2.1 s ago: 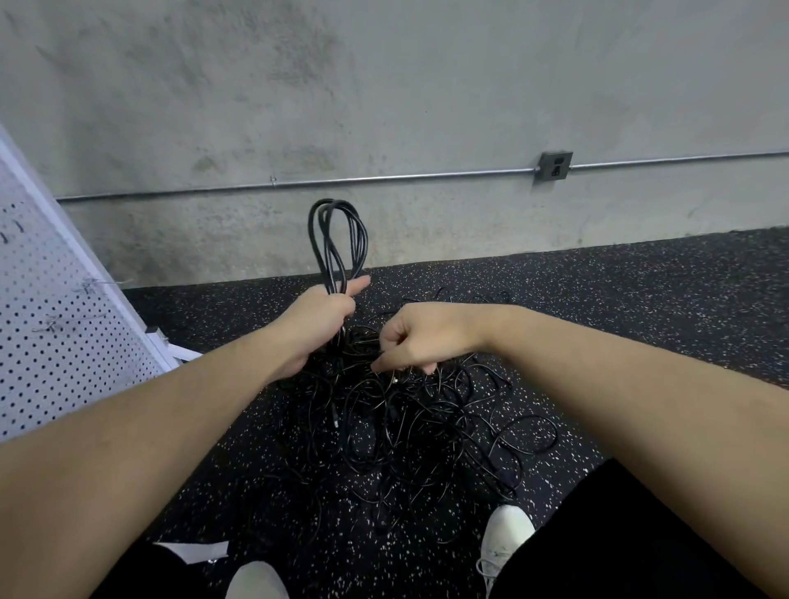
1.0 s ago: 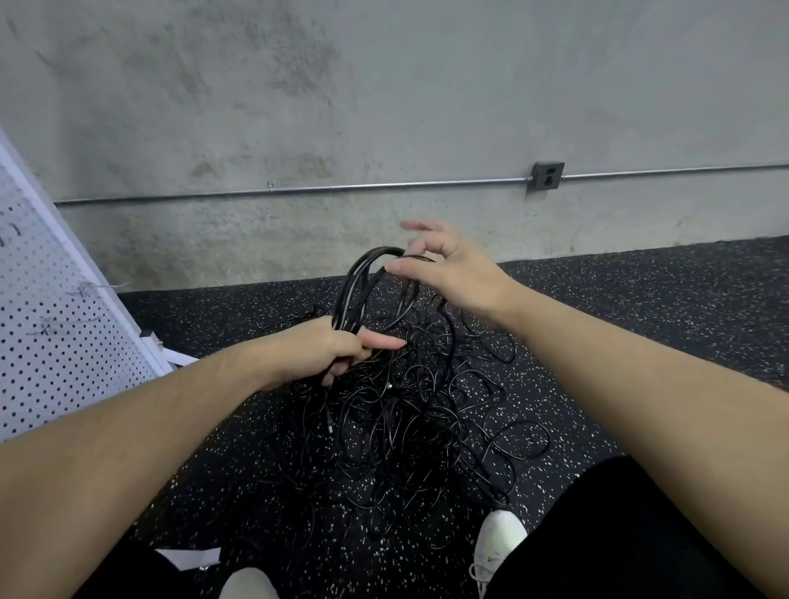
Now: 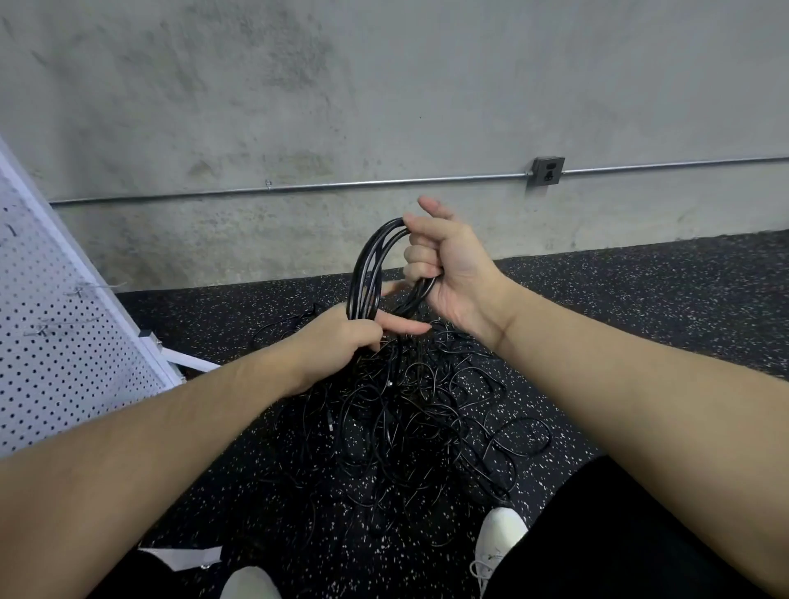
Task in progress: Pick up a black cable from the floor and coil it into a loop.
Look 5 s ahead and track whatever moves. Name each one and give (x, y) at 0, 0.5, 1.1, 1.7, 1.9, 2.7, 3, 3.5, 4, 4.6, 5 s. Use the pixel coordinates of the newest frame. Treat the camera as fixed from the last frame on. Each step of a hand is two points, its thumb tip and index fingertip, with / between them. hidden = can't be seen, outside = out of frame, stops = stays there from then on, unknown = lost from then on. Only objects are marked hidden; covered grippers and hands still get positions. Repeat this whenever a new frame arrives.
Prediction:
black power cable: (365, 290) (334, 274) (279, 275) (354, 302) (364, 300) (372, 295) (337, 271) (297, 261) (332, 282) (357, 292) (363, 290)
left hand: (380, 343)/(430, 335) (363, 321)/(398, 288) (305, 308)/(318, 275) (385, 339)/(403, 340) (374, 349)/(403, 361) (405, 350)/(440, 337) (392, 299)/(393, 291) (328, 284)/(344, 257) (373, 282)/(373, 308) (375, 347)/(386, 346) (379, 349)/(391, 351)
right hand: (403, 227)/(421, 205) (391, 304)/(364, 313) (371, 362)/(398, 372) (386, 268)/(402, 278) (386, 260)/(405, 263) (397, 235)/(406, 222) (394, 320)/(362, 330) (362, 368)/(381, 364) (385, 276)/(388, 283) (388, 237)/(395, 239) (396, 218)/(414, 257)

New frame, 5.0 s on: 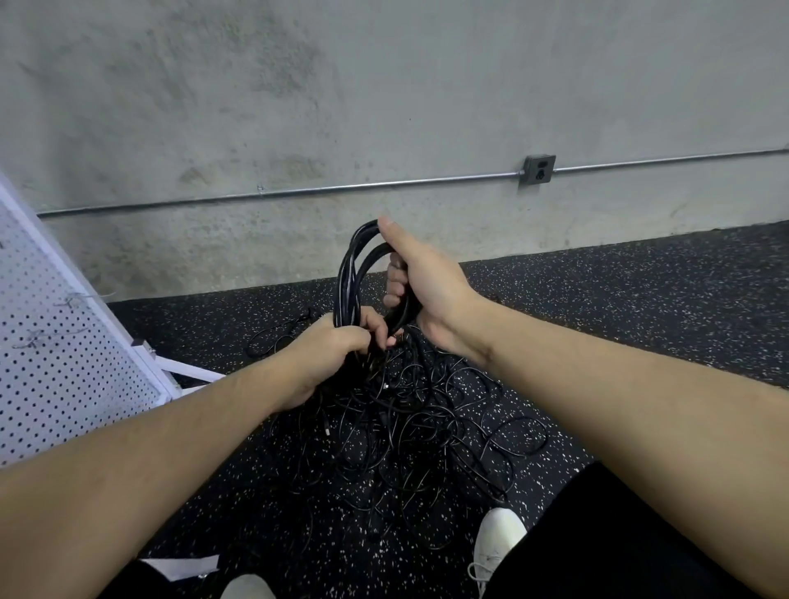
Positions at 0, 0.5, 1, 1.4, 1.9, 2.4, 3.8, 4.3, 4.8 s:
black power cable: (349, 294) (355, 284) (333, 279) (288, 262) (331, 280) (348, 303) (302, 270) (251, 264) (263, 267)
left hand: (366, 353)/(379, 355) (364, 346)/(401, 356) (363, 331)/(401, 290) (324, 290)/(344, 259) (364, 275)/(383, 305) (369, 359)/(403, 365) (356, 284)/(382, 270) (300, 252)/(324, 251) (300, 254)/(327, 259)
right hand: (380, 222)/(399, 260) (401, 205)/(415, 244) (394, 294)/(360, 322) (358, 379)/(391, 386) (371, 274)/(372, 284) (373, 256)/(374, 253) (377, 337)/(341, 324) (383, 351)/(409, 365) (397, 295)/(409, 322)

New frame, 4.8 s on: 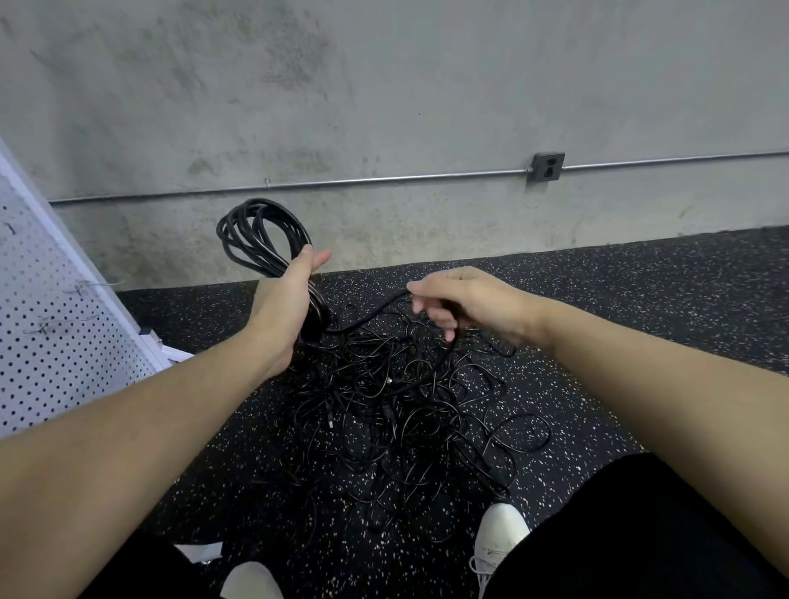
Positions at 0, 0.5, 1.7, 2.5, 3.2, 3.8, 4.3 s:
black power cable: (274, 257) (331, 277) (380, 295) (339, 268) (276, 256) (315, 265) (373, 277)
left hand: (310, 244)/(337, 250) (373, 278)/(381, 299) (406, 352)/(430, 367) (380, 313)/(418, 298) (327, 266)/(346, 258) (360, 270)/(373, 284) (419, 315)/(415, 339)
right hand: (406, 287)/(418, 315) (399, 254)/(416, 281) (447, 219)/(409, 248) (409, 297)/(378, 303) (423, 354)/(440, 365) (423, 234)/(412, 262) (404, 213)/(421, 237)

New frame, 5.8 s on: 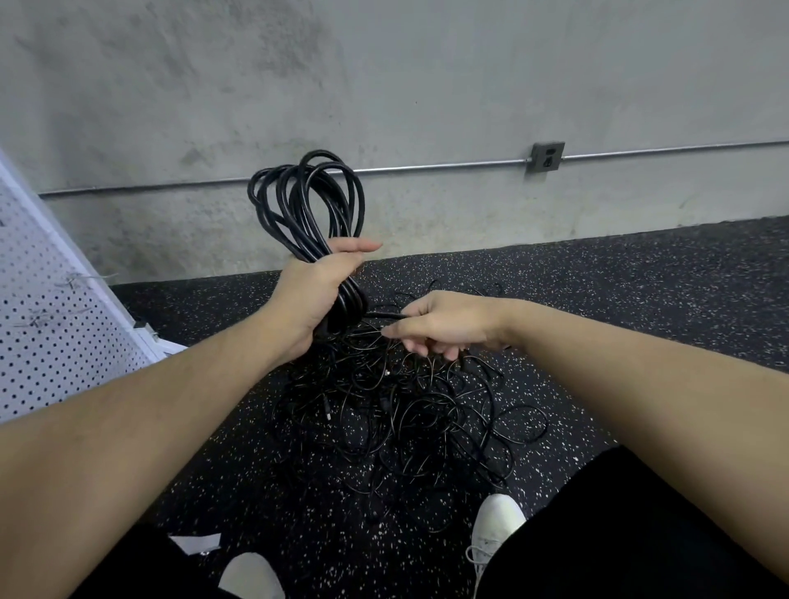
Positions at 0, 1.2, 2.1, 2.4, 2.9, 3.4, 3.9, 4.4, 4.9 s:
black power cable: (308, 241) (368, 269) (345, 264) (342, 258) (361, 266) (285, 233) (279, 234) (319, 254) (356, 261)
left hand: (361, 256)/(382, 245) (414, 302)/(388, 332) (376, 307)/(362, 344) (379, 298)/(377, 335) (392, 304)/(438, 313) (333, 252)/(359, 214) (324, 258)/(349, 229) (339, 294)/(367, 290) (392, 263)/(404, 327)
right hand: (381, 332)/(408, 347) (395, 246)/(395, 253) (397, 208)/(368, 245) (393, 192)/(367, 236) (424, 201)/(390, 248) (384, 323)/(379, 350) (385, 333)/(421, 347) (391, 290)/(437, 304) (397, 244)/(439, 255)

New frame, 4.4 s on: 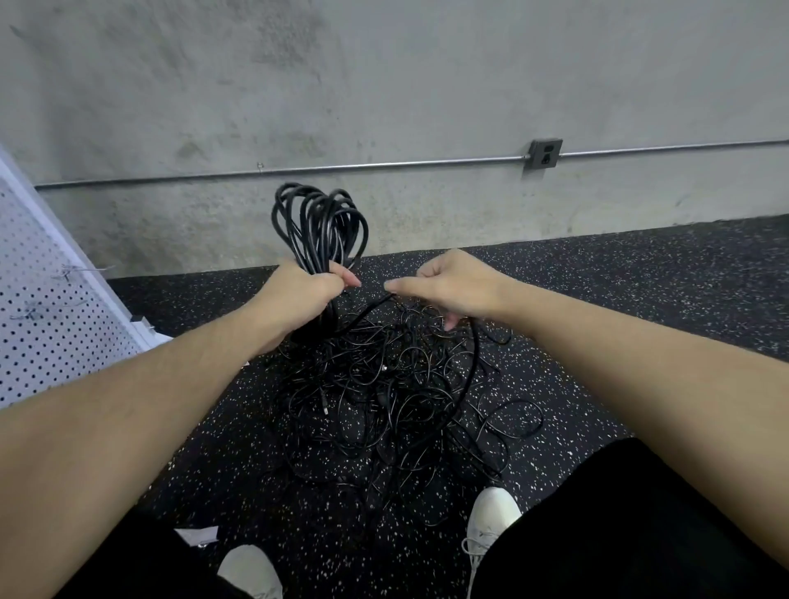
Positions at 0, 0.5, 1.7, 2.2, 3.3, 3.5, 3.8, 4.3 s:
black power cable: (318, 247) (355, 254) (354, 256) (361, 243) (338, 240) (349, 241) (365, 248) (374, 270)
left hand: (338, 287)/(365, 284) (391, 256)/(403, 321) (373, 291)/(372, 301) (376, 296)/(360, 304) (376, 284)/(371, 297) (375, 285)/(378, 252) (386, 284)/(389, 284) (399, 346)/(397, 306)
right hand: (390, 284)/(435, 297) (396, 237)/(438, 248) (376, 202)/(401, 234) (412, 164)/(426, 213) (382, 327)/(392, 347) (387, 313)/(411, 324) (388, 310)/(429, 308) (388, 296)/(418, 291)

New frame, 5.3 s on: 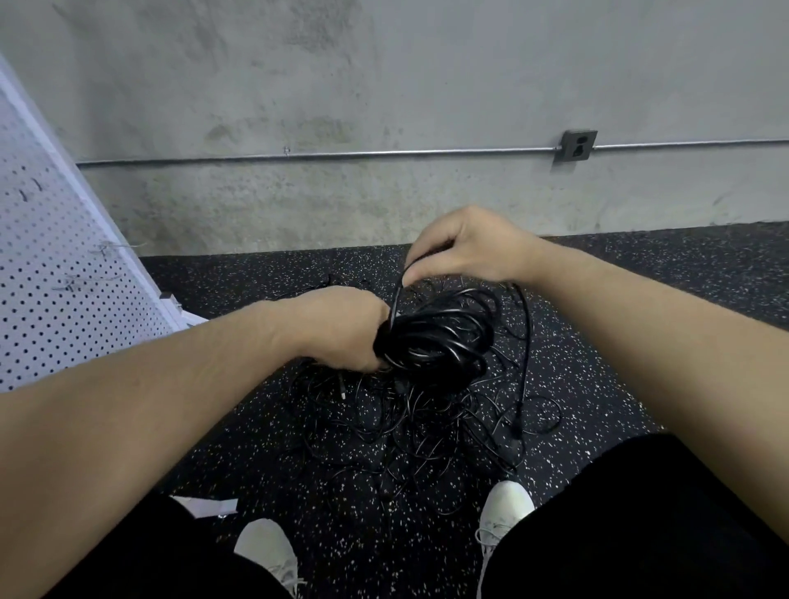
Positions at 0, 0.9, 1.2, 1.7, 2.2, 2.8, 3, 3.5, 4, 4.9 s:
black power cable: (429, 336) (354, 267) (366, 284) (435, 323) (431, 301) (369, 278) (396, 291) (441, 324) (420, 293) (403, 266)
left hand: (387, 355)/(376, 350) (330, 216)/(346, 268) (327, 249)/(334, 287) (395, 284)/(376, 318) (402, 261)/(397, 298) (332, 246)/(334, 286) (389, 244)/(366, 288) (435, 295)/(412, 327) (409, 254)/(400, 278) (408, 267)/(404, 265)
right hand: (402, 280)/(404, 273) (427, 297)/(439, 318) (388, 310)/(391, 310) (412, 280)/(431, 271) (462, 290)/(455, 295) (406, 308)/(424, 316) (401, 282)/(403, 280) (409, 291)/(436, 272) (421, 269)/(437, 225) (424, 205)/(416, 195)

